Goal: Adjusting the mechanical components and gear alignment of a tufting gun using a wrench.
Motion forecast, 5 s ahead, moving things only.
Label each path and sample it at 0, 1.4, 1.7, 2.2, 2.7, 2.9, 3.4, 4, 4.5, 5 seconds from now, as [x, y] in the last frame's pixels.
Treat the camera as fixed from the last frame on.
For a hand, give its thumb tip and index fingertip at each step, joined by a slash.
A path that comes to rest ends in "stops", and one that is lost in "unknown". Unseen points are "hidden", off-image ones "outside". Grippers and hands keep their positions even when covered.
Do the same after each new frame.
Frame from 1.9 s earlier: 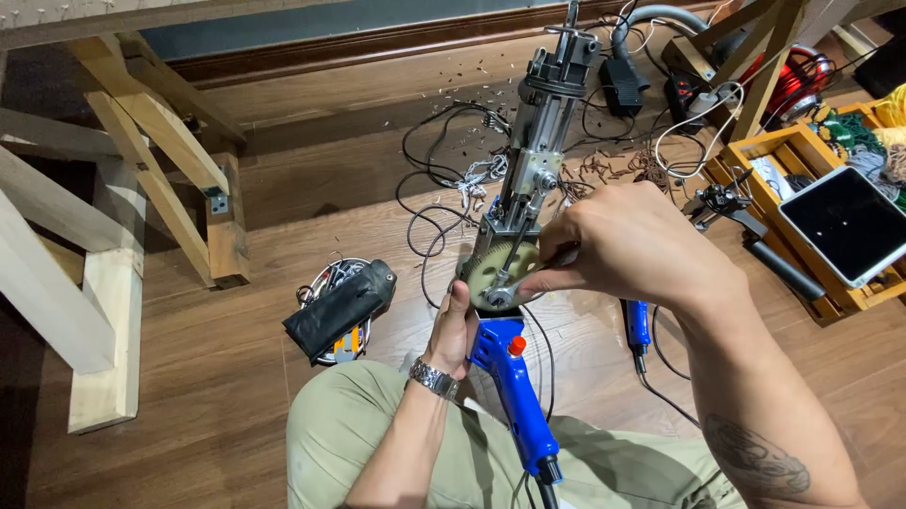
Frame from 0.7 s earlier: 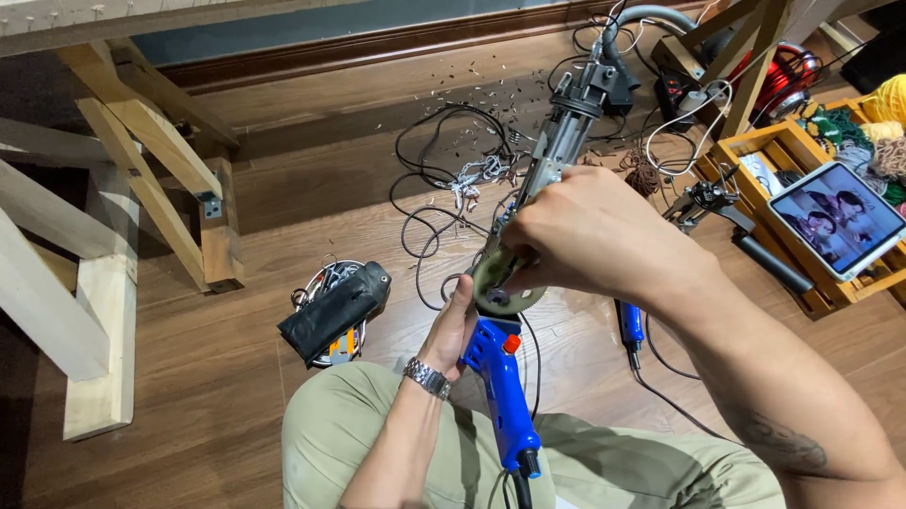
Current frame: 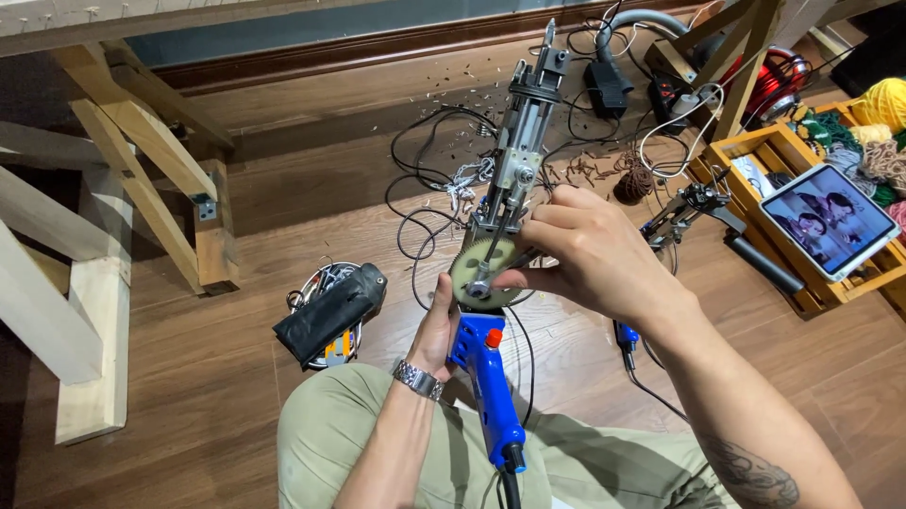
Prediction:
tufting gun with blue handle and pale gear: [493, 240] [514, 304] [502, 281] [483, 231] [480, 228] [471, 223] [472, 222] [493, 237] [486, 234] [485, 279]
small silver wrench: [510, 269] [464, 280] [477, 262] [516, 300] [500, 295] [499, 294] [503, 293] [527, 286] [529, 269] [481, 271]
left hand: [440, 277]/[490, 274] [479, 285]/[506, 302] [457, 288]/[496, 289] [454, 266]/[484, 278] [448, 264]/[478, 258] [434, 270]/[467, 259] [453, 239]/[469, 253] [449, 269]/[480, 255] [440, 276]/[481, 268] [448, 280]/[487, 282]
right hand: [496, 289]/[534, 258] [482, 303]/[507, 276] [500, 276]/[502, 259] [532, 301]/[519, 311] [511, 294]/[501, 294] [508, 290]/[500, 288] [510, 294]/[503, 291] [530, 286]/[522, 280] [525, 269]/[540, 254] [477, 269]/[484, 257]

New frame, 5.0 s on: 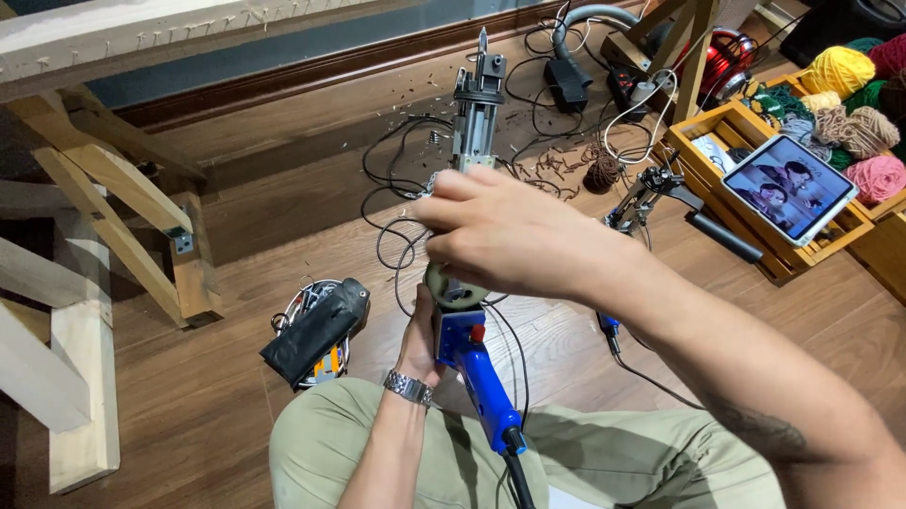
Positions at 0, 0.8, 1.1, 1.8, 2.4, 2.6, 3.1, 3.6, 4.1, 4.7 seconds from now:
tufting gun with blue handle and pale gear: [459, 280] [455, 235] [452, 230] [443, 229] [438, 229] stops
small silver wrench: [442, 271] [541, 228] [514, 262] [490, 272] [476, 267] [471, 266] [465, 266] [465, 263] [466, 258] [461, 254]
left hand: [421, 285]/[462, 283] [420, 275]/[453, 298] [427, 285]/[429, 317] [427, 286]/[429, 312] [419, 287]/[429, 302] [419, 287]/[429, 302] [417, 286]/[426, 298] [420, 286]/[427, 295] [416, 284]/[427, 298] [412, 284]/[424, 303]
right hand: [438, 271]/[443, 258] [544, 241]/[521, 286] [485, 288]/[481, 277] [461, 295]/[459, 289] [458, 282]/[453, 285] [452, 294]/[452, 283] [450, 288]/[452, 292] [453, 288]/[450, 288] [450, 287]/[452, 282] [447, 290]/[454, 277]

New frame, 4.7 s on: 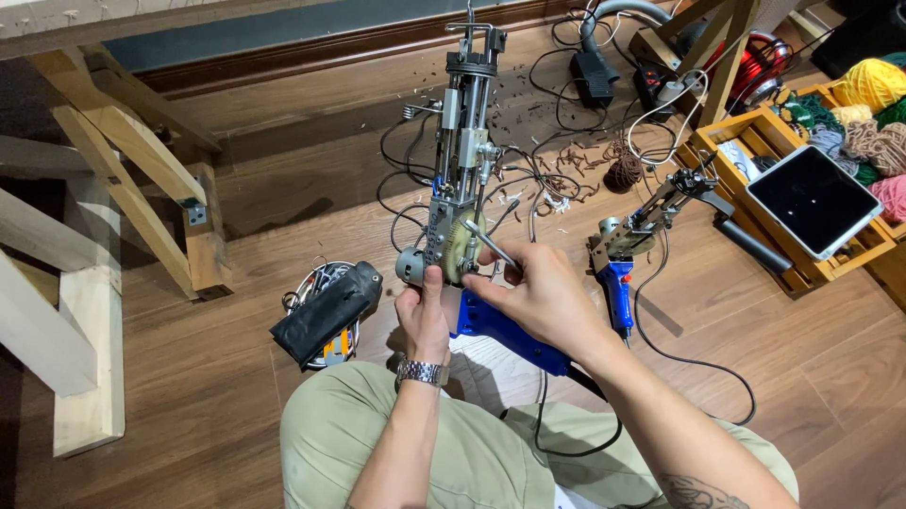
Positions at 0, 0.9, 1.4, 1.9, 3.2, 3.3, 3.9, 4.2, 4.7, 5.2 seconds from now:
tufting gun with blue handle and pale gear: [454, 213] [452, 212] [453, 212] [452, 212] [440, 212] [437, 211] [429, 210] stops
small silver wrench: [493, 245] [493, 245] [489, 240] [488, 242] [474, 241] [468, 240] [444, 240] [435, 234] [461, 223] [472, 217]
left hand: [430, 272]/[441, 291] [427, 270]/[436, 293] [427, 270]/[436, 295] [425, 272]/[437, 294] [411, 254]/[445, 243] [411, 254]/[440, 239] [409, 257]/[448, 242] [407, 253]/[448, 239] [407, 251]/[450, 248] [403, 254]/[453, 259]
right hand: [476, 281]/[482, 268] [479, 273]/[479, 270] [476, 274]/[478, 268] [477, 276]/[478, 269] [460, 279]/[456, 270] [453, 280]/[449, 270] [442, 280]/[441, 269] [440, 267]/[436, 264] [444, 252]/[443, 251] [449, 251]/[456, 247]

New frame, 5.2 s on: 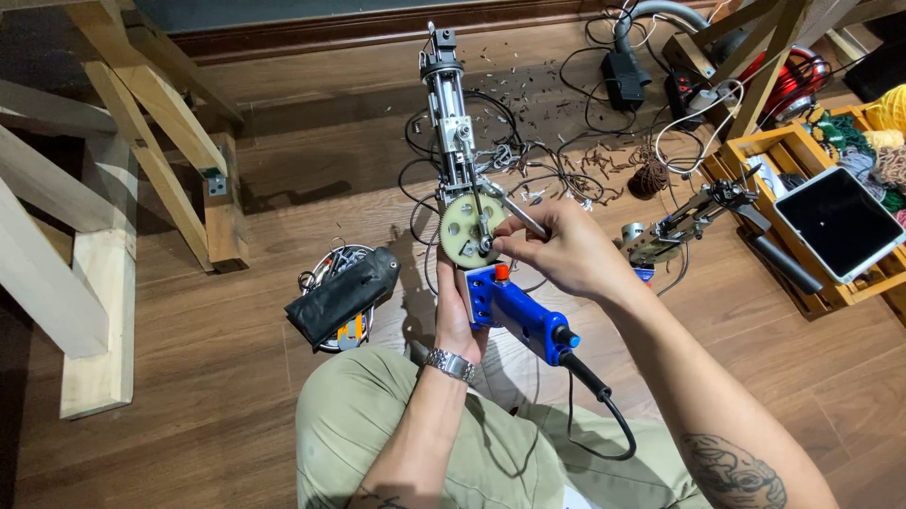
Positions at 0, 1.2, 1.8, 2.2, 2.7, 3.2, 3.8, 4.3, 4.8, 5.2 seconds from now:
small silver wrench: [517, 211] [512, 227] [446, 229] [600, 186] [591, 311] [593, 232] [533, 225] [521, 220] [512, 221] [502, 222]
small square metal washer: hidden hidden hidden [560, 217] [573, 277] [586, 336] hidden hidden hidden hidden
left hand: [439, 242]/[487, 252] [442, 248]/[485, 260] [443, 245]/[486, 254] [443, 236]/[486, 249] [453, 241]/[495, 253] [453, 243]/[495, 251] [454, 241]/[487, 244] [461, 241]/[488, 250] stops
right hand: [491, 244]/[496, 240] [493, 257]/[482, 234] [469, 256]/[481, 244] [552, 225]/[565, 228] [578, 334]/[583, 335] [552, 239]/[555, 252] [494, 248]/[494, 248] [492, 252]/[494, 251] [493, 248]/[490, 250] [497, 252]/[492, 260]

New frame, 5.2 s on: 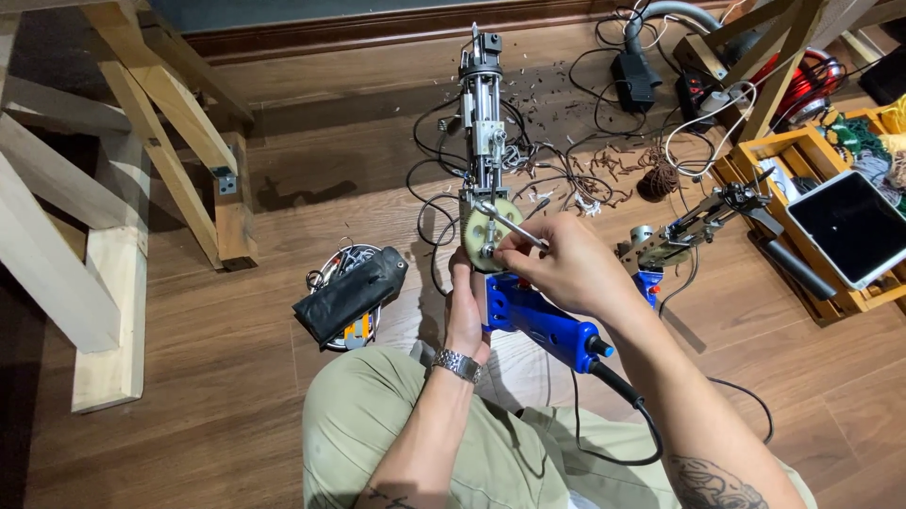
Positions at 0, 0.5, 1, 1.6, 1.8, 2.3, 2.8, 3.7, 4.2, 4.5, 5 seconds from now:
small silver wrench: [511, 225] [509, 229] [503, 232] [503, 231] [497, 234] [503, 235] [500, 239] [506, 246] [508, 243] [498, 253] [493, 268]
left hand: [475, 244]/[499, 256] [474, 247]/[501, 260] [471, 249]/[495, 258] [477, 245]/[496, 253] [471, 255]/[488, 264] [476, 250]/[496, 263] [468, 254]/[488, 264] [472, 253]/[472, 267] [472, 261]/[470, 259] [470, 263]/[471, 260] [476, 258]/[483, 269]
right hand: [505, 254]/[501, 263] [509, 254]/[511, 266] [506, 255]/[505, 264] [508, 261]/[507, 257] [501, 262]/[506, 262] [512, 260]/[510, 261] [508, 265]/[509, 251] [516, 267]/[513, 271] [519, 269]/[515, 257] [520, 270]/[517, 269] [513, 273]/[527, 276]

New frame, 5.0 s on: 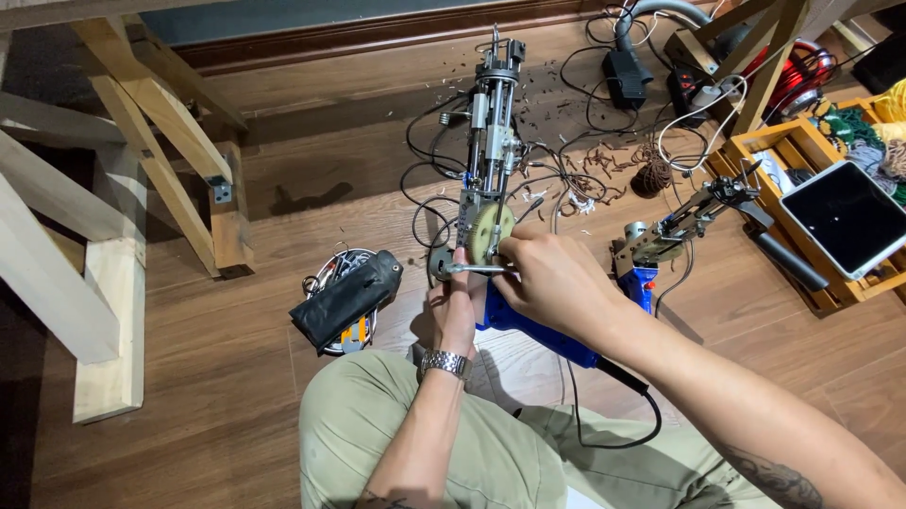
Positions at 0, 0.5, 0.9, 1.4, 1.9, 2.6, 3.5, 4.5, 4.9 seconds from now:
tufting gun with blue handle and pale gear: [483, 208] [484, 209] [483, 209] [485, 209] [489, 210] [494, 210] [495, 208] [508, 212] [512, 215]
small silver wrench: [478, 269] [481, 277] [482, 277] [486, 279] [488, 279] [507, 271] [492, 285] [536, 242] [536, 242]
left hand: [463, 259]/[473, 270] [471, 251]/[484, 268] [461, 253]/[476, 272] [473, 250]/[489, 286] [467, 253]/[476, 295] [471, 259]/[480, 292] [471, 252]/[479, 278] [473, 249]/[500, 263] [476, 249]/[506, 267]
right hand: [498, 273]/[513, 275] [510, 274]/[512, 267] [513, 276]/[515, 266] [509, 279]/[513, 265] [515, 282]/[520, 267] [521, 279]/[521, 283] [524, 286]/[523, 276] [544, 246]/[550, 238] [538, 249]/[538, 242]

